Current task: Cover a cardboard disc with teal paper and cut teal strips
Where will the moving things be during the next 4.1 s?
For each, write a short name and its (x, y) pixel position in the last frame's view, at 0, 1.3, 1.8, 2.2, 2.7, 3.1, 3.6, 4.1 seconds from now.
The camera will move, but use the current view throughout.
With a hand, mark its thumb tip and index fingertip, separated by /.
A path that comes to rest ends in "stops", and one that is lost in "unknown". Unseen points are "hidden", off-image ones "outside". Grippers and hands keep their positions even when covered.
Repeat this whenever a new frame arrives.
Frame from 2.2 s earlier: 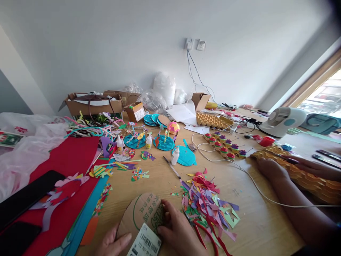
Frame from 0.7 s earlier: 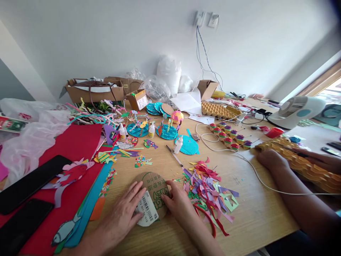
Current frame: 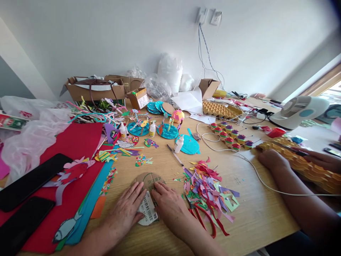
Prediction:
stack of colored paper with red top sheet: (63, 176) (63, 176) (63, 176) (63, 176) (63, 176) (55, 181) (57, 179) (58, 180)
left hand: (138, 210)/(147, 192) (67, 167)/(73, 162) (75, 208)/(88, 182) (43, 247)/(77, 205) (33, 248)/(74, 220) (30, 250)/(62, 222) (39, 247)/(66, 227) (57, 243)/(70, 220)

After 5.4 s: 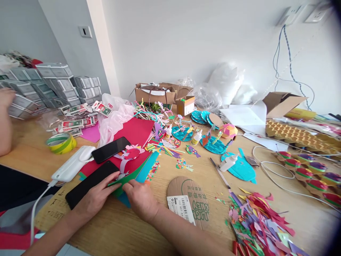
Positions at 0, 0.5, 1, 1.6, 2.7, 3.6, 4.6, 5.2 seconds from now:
left hand: (109, 189)/(124, 183) (116, 195)/(122, 187) (116, 191)/(123, 183) (117, 191)/(123, 183) (115, 186)/(125, 181) (118, 190)/(126, 186) (113, 185)/(121, 173) (117, 194)/(123, 182)
right hand: (129, 193)/(125, 192) (127, 193)/(125, 194) (126, 192)/(124, 195) (124, 187)/(123, 189) (128, 184)/(127, 187) (125, 187)/(124, 187) (128, 191)/(123, 194) (129, 191)/(125, 197)

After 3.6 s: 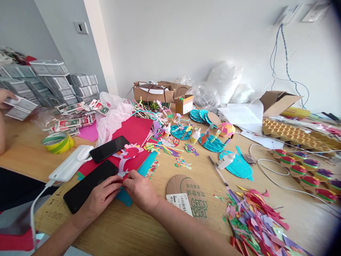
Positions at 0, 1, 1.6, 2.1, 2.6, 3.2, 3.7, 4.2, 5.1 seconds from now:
large teal paper sheet: (142, 171) (142, 171) (142, 171) (142, 171) (142, 171) (138, 175) (136, 175) (135, 174) (139, 173)
left hand: (118, 189)/(125, 185) (112, 184)/(120, 172) (116, 193)/(122, 181) (115, 188)/(122, 178) (111, 181)/(118, 174) (113, 187)/(123, 178) (114, 182)/(123, 175) (114, 182)/(122, 170) (113, 177)/(118, 164)
right hand: (124, 186)/(123, 187) (128, 190)/(122, 193) (128, 190)/(125, 196) (128, 191)/(125, 196) (126, 200)/(126, 202) (129, 196)/(120, 191) (123, 189)/(122, 192) (125, 186)/(122, 192) (129, 183)/(127, 186)

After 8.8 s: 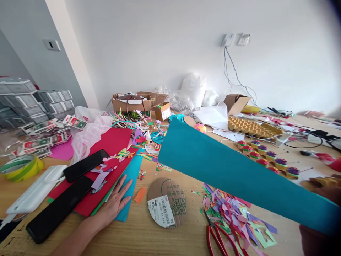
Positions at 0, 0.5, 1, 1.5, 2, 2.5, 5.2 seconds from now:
large teal paper sheet: hidden hidden (172, 199) (165, 184) (176, 188) (273, 128) (328, 127)
small orange paper scrap: (140, 195) (140, 195) hidden hidden hidden hidden (223, 208)
left hand: (128, 195)/(131, 181) (139, 198)/(156, 195) (147, 172)/(148, 168) (144, 171)/(141, 166) (155, 170)/(155, 162) (160, 212)/(169, 194) (223, 209)/(228, 211)

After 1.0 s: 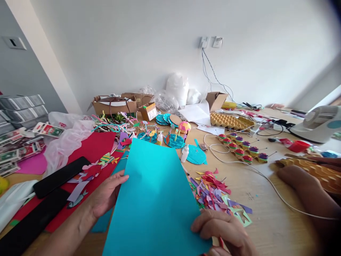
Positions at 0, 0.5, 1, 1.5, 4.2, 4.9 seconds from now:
large teal paper sheet: (153, 199) (150, 185) (160, 187) (236, 121) (273, 117) (158, 166)
left hand: (130, 176)/(132, 171) (127, 175)/(125, 169) (138, 172)/(139, 164) (146, 215)/(156, 194) (204, 200)/(209, 201) (138, 167)/(139, 165)
right hand: (210, 251)/(203, 242) (191, 203)/(187, 192) (189, 190)/(185, 182) (242, 185)/(251, 179) (269, 197)/(285, 193) (187, 175)/(183, 168)

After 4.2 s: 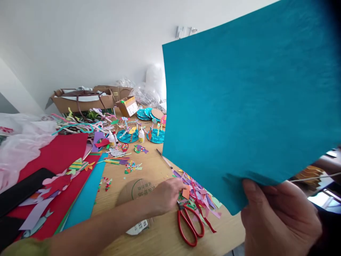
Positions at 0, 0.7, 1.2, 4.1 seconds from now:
large teal paper sheet: (242, 107) (137, 168) (129, 180) (82, 206)
left hand: (186, 193)/(190, 192) (113, 174)/(115, 170) (104, 176)/(106, 176) (49, 191)/(43, 178)
right hand: (240, 184)/(252, 178) (168, 173)/(165, 165) (158, 177)/(152, 171) (124, 205)/(113, 199)

